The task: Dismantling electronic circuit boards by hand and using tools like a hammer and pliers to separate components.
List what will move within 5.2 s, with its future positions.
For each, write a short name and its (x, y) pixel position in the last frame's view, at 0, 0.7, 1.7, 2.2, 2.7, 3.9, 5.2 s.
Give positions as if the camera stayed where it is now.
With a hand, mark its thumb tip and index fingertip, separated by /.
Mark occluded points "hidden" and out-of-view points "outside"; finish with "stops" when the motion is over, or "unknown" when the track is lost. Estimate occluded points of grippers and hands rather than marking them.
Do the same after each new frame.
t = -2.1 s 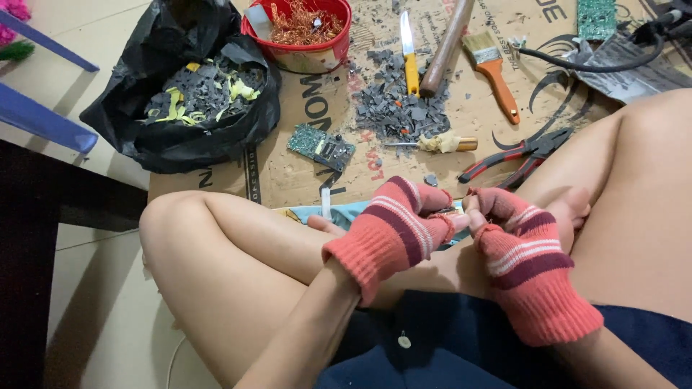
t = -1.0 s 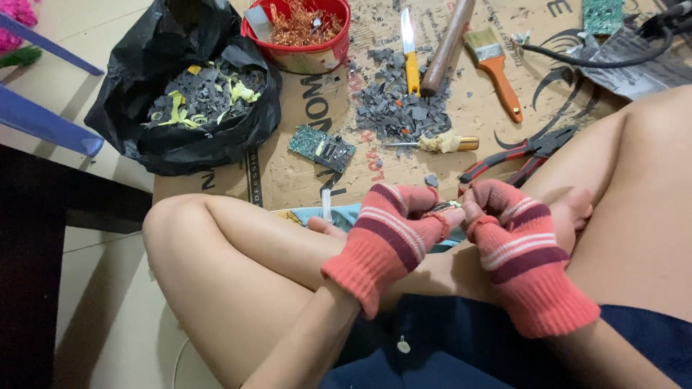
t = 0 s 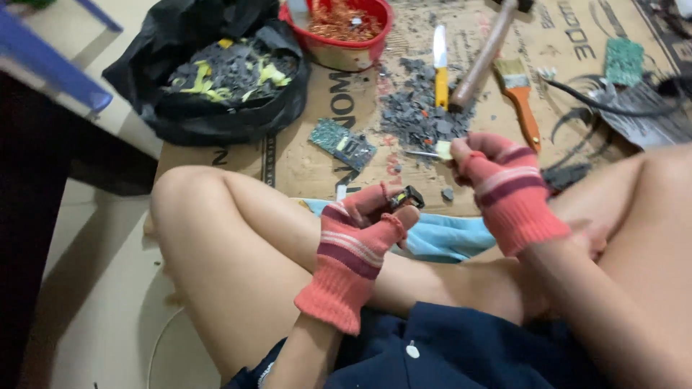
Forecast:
small black transformer coil with yellow tape: (408, 198) outside outside outside stops
hammer with wooden handle: (489, 50) hidden (502, 26) (541, 14) outside outside outside
left hand: (408, 213)/(409, 195) (277, 179)/(279, 176) (430, 56)/(427, 51) (458, 38)/(451, 14) (353, 182)/(348, 167) (360, 184)/(359, 176) (367, 179)/(363, 174)
right hand: (457, 143)/(452, 151) (261, 68)/(265, 66) (491, 59)/(489, 66) (526, 60)/(537, 50) outside outside (518, 6)/outside

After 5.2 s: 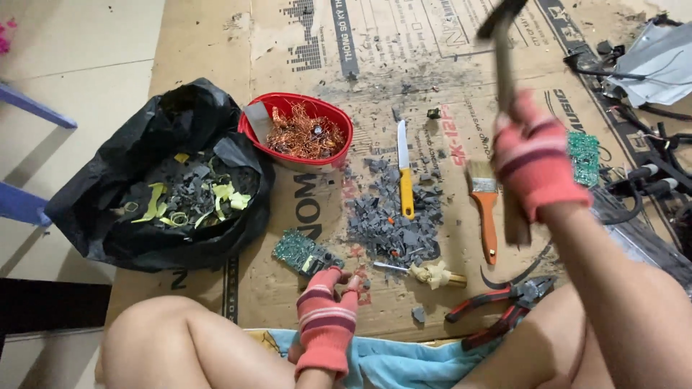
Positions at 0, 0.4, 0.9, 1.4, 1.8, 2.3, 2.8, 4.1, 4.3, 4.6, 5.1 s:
small black transformer coil with yellow tape: (434, 113) (434, 113) (434, 113) (434, 113) (434, 113) (434, 113) (434, 113) (434, 113) (434, 113) (434, 113) (477, 110)
hammer with wooden handle: (507, 108) (480, 142) (563, 53) (548, 143) (546, 149) (598, 63) (531, 166) (545, 98) (475, 137) (509, 114) (567, 149)
left hand: (355, 283)/(351, 274) (353, 276)/(350, 268) (365, 265)/(362, 257) (383, 84)/(375, 68) (403, 89)/(396, 86) (370, 161)/(366, 138) (464, 123)/(463, 117) (363, 179)/(365, 176) (367, 184)/(371, 182) (371, 185)/(374, 182) (453, 130)/(440, 124)
right hand: (504, 123)/(501, 90) (474, 160)/(467, 137) (574, 2)/outside (551, 147)/(563, 121) (546, 152)/(564, 126) (593, 72)/outside (534, 179)/(548, 146) (540, 117)/(554, 70) (482, 142)/(495, 113) (509, 129)/(509, 99) (572, 155)/(583, 125)

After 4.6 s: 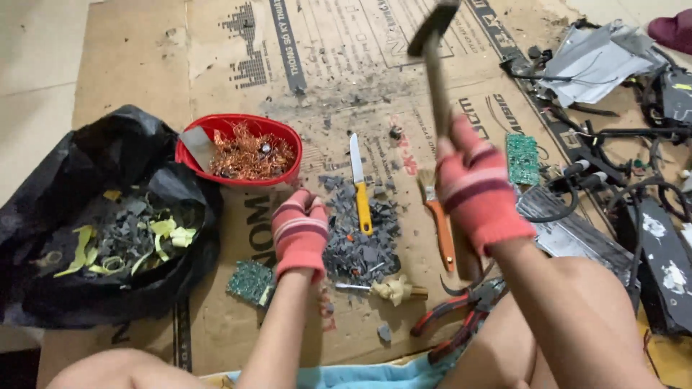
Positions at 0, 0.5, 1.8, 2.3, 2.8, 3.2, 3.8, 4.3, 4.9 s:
small black transformer coil with yellow tape: (395, 133) (413, 128) (455, 160) (455, 160) (455, 160) (455, 160) (455, 160) (425, 253) (390, 359)
hammer with wooden handle: (446, 130) (511, 154) (490, 117) (505, 149) (456, 225) (462, 227) (413, 231) stops
knife with yellow handle: (360, 184) (360, 184) (360, 184) (360, 184) (360, 184) (360, 184) (342, 197) (340, 190) (340, 245)
left hand: (321, 206)/(324, 202) (400, 142)/(387, 136) (334, 216)/(328, 203) (329, 224)/(327, 213) (348, 229)/(344, 219) (350, 225)/(346, 216) (358, 185)/(354, 171) (365, 173)/(363, 160) (400, 299)/(392, 275)
right hand: (445, 147)/(443, 117) (505, 169)/(512, 138) (480, 155)/(482, 118) (495, 173)/(508, 120) (443, 229)/(449, 210) (450, 242)/(454, 210) (465, 129)/(468, 111) (459, 93)/(459, 90) (409, 283)/(392, 277)

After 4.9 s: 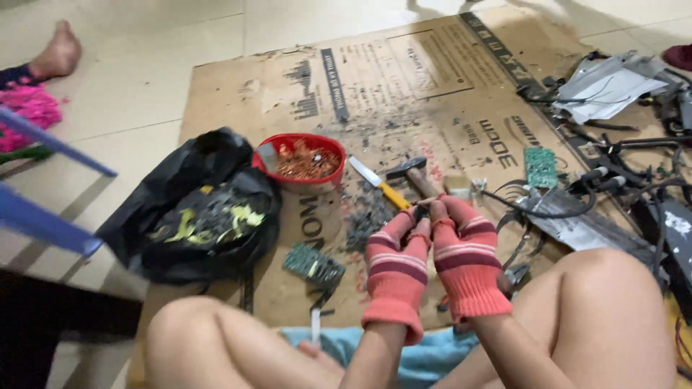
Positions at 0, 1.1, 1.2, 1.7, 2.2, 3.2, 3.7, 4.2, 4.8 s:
small black transformer coil with yellow tape: (419, 213) (398, 276) (394, 275) (398, 275) (405, 280) (413, 286) (417, 289) (429, 282) (439, 291)
left hand: (431, 218)/(426, 209) (411, 266)/(408, 251) (408, 266)/(405, 253) (413, 262)/(405, 253) (417, 265)/(410, 264) (410, 260)/(408, 263) (420, 273)/(420, 279) (433, 279)/(433, 268) (333, 241)/(338, 238)
right hand: (437, 203)/(425, 205) (425, 241)/(419, 218) (414, 253)/(404, 240) (416, 253)/(408, 245) (419, 256)/(412, 256) (413, 257)/(414, 253) (431, 269)/(427, 263) (445, 258)/(442, 255) (472, 254)/(467, 256)

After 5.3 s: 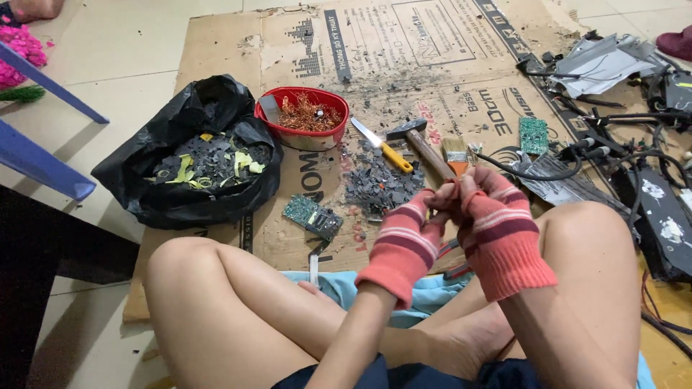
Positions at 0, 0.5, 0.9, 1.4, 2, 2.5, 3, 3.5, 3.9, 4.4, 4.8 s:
small black transformer coil with yellow tape: (441, 205) (438, 227) hidden hidden hidden hidden hidden hidden (419, 198) (461, 189) (451, 193)
left hand: (449, 212)/(449, 207) (454, 233)/(453, 251) (418, 197)/(433, 224) (424, 213)/(423, 243) (388, 196)/(394, 225) (359, 206)/(367, 234) (342, 238)/(334, 214) (376, 200)/(385, 207) (421, 205)/(423, 189) (451, 218)/(454, 195) (442, 209)/(449, 186)
right hand: (469, 172)/(464, 174) (474, 161)/(467, 157) (448, 182)/(441, 177) (476, 167)/(467, 163) (481, 176)/(473, 169) (480, 170)/(480, 174) (512, 198)/(529, 196) (497, 207)/(494, 202) (446, 212)/(448, 196) (468, 203)/(458, 188) (467, 213)/(463, 199)

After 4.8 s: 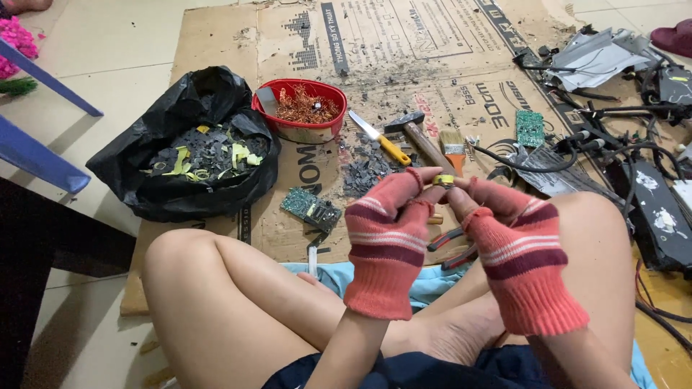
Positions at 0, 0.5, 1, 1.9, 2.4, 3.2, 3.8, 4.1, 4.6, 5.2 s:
small black transformer coil with yellow tape: (444, 180) (433, 190) (429, 190) (426, 192) (437, 208) (441, 203) (429, 209) (436, 214) (435, 208) (434, 200)
left hand: (435, 196)/(442, 173) (427, 203)/(433, 181) (422, 204)/(428, 179) (430, 206)/(431, 187) (432, 195)/(436, 198) (443, 209)/(452, 200) (425, 195)/(428, 193) (429, 196)/(429, 202) (416, 193)/(420, 188) (432, 203)/(449, 194)
right hand: (460, 200)/(456, 187) (452, 197)/(450, 194) (450, 190)/(439, 194) (459, 191)/(454, 185) (449, 210)/(448, 208) (477, 190)/(471, 183) (461, 202)/(454, 207) (451, 201)/(442, 198) (433, 232)/(429, 213) (478, 211)/(461, 200)

